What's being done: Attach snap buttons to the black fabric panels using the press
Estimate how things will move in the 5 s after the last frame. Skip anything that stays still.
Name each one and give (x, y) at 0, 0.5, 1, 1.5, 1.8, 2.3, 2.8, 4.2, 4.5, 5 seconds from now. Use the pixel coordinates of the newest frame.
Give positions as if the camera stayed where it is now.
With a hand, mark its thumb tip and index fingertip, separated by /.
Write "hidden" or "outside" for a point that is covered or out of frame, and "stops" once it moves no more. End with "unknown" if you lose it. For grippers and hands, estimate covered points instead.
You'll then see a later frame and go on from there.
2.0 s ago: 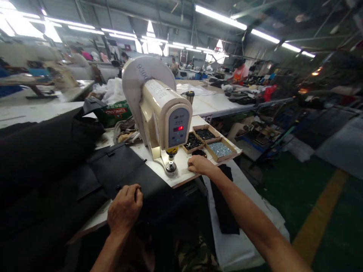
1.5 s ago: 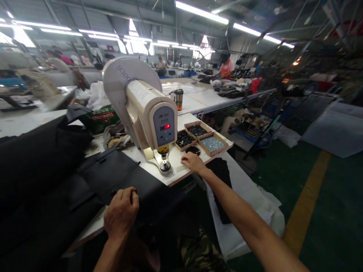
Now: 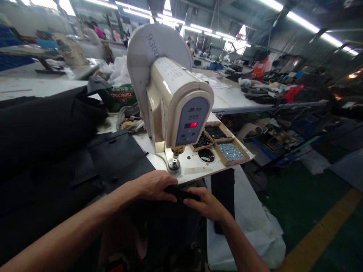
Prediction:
black fabric panel: (150, 202) (158, 179) (157, 175) (159, 173) (159, 174) (160, 173) (160, 174) (159, 175) (159, 175) (155, 182)
left hand: (175, 200)/(173, 193) (170, 165)/(170, 166) (173, 158)/(177, 155) (173, 158)/(179, 151) (172, 159)/(177, 155) (172, 160)/(176, 157) (173, 161)/(179, 153) (171, 162)/(175, 158) (173, 159)/(174, 158) (174, 163)/(172, 165)
right hand: (185, 202)/(188, 205) (176, 166)/(177, 171) (178, 160)/(180, 164) (178, 160)/(180, 164) (177, 161)/(181, 166) (177, 162)/(180, 166) (177, 162)/(181, 166) (177, 163)/(178, 164) (180, 164)/(184, 158) (177, 169)/(174, 166)

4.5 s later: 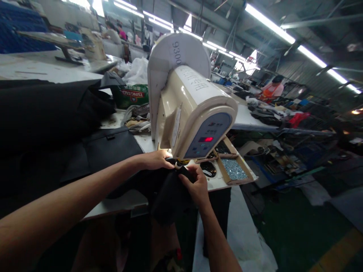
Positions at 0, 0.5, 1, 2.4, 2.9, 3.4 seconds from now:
black fabric panel: (157, 184) (153, 191) (153, 191) (155, 184) stops
left hand: (175, 169)/(176, 167) (176, 174)/(173, 175) (177, 174)/(175, 174) (175, 169)/(179, 164) (176, 168)/(180, 164) (176, 167)/(180, 161)
right hand: (182, 175)/(186, 169) (178, 180)/(175, 176) (179, 179)/(181, 169) (179, 172)/(182, 173) (177, 168)/(182, 175) (176, 170)/(183, 176)

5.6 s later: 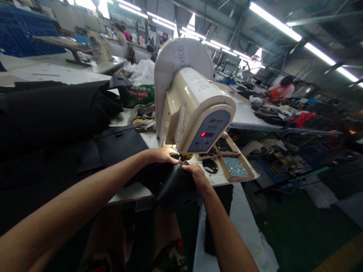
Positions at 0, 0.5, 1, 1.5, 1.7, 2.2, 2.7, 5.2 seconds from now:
black fabric panel: (160, 178) (159, 178) (160, 178) (160, 178) (162, 177) (161, 185) (162, 201) (156, 205)
left hand: (179, 164)/(180, 162) (178, 165)/(179, 162) (178, 165)/(178, 161) (178, 164)/(181, 161) (178, 164)/(179, 162) (174, 170)/(177, 165) (175, 194)/(177, 191) (176, 189)/(173, 184)

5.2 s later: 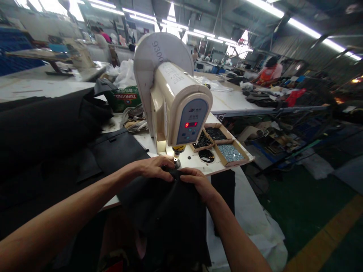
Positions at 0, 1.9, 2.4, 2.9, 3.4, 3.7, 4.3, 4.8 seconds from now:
black fabric panel: (156, 198) (161, 175) (162, 174) (161, 177) (159, 179) (161, 175) stops
right hand: (181, 179)/(176, 174) (179, 162)/(178, 157) (180, 161)/(176, 159) (179, 161)/(178, 159) stops

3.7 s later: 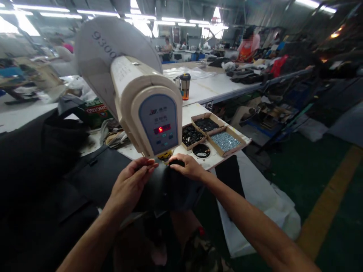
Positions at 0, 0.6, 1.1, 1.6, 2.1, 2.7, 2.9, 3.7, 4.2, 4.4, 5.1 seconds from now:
left hand: (148, 168)/(148, 161) (157, 169)/(156, 160) (164, 166)/(161, 161) (167, 165)/(165, 161) (162, 164)/(161, 153) (157, 164)/(155, 154) (160, 164)/(158, 161) (163, 161)/(165, 164) (163, 160)/(166, 163) (162, 160)/(165, 164) (163, 160)/(164, 167)

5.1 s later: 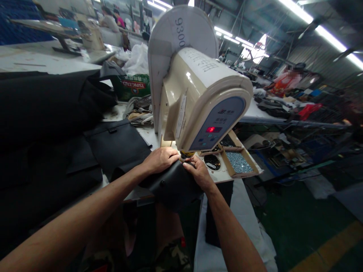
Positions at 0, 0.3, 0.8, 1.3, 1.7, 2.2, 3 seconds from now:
black fabric panel: (160, 181) (160, 182) (161, 180) (164, 188) (142, 179) (146, 197) (141, 185)
left hand: (179, 156)/(176, 162) (178, 156)/(176, 162) (175, 156)/(175, 158) (180, 171)/(182, 168) (178, 179)/(179, 173) (134, 195)/(136, 186) (135, 184)/(135, 185)
right hand: (184, 165)/(186, 162) (185, 165)/(186, 163) (185, 167)/(185, 164) (185, 171)/(185, 167) (184, 178)/(185, 174) (183, 231)/(183, 216) (193, 163)/(193, 159)

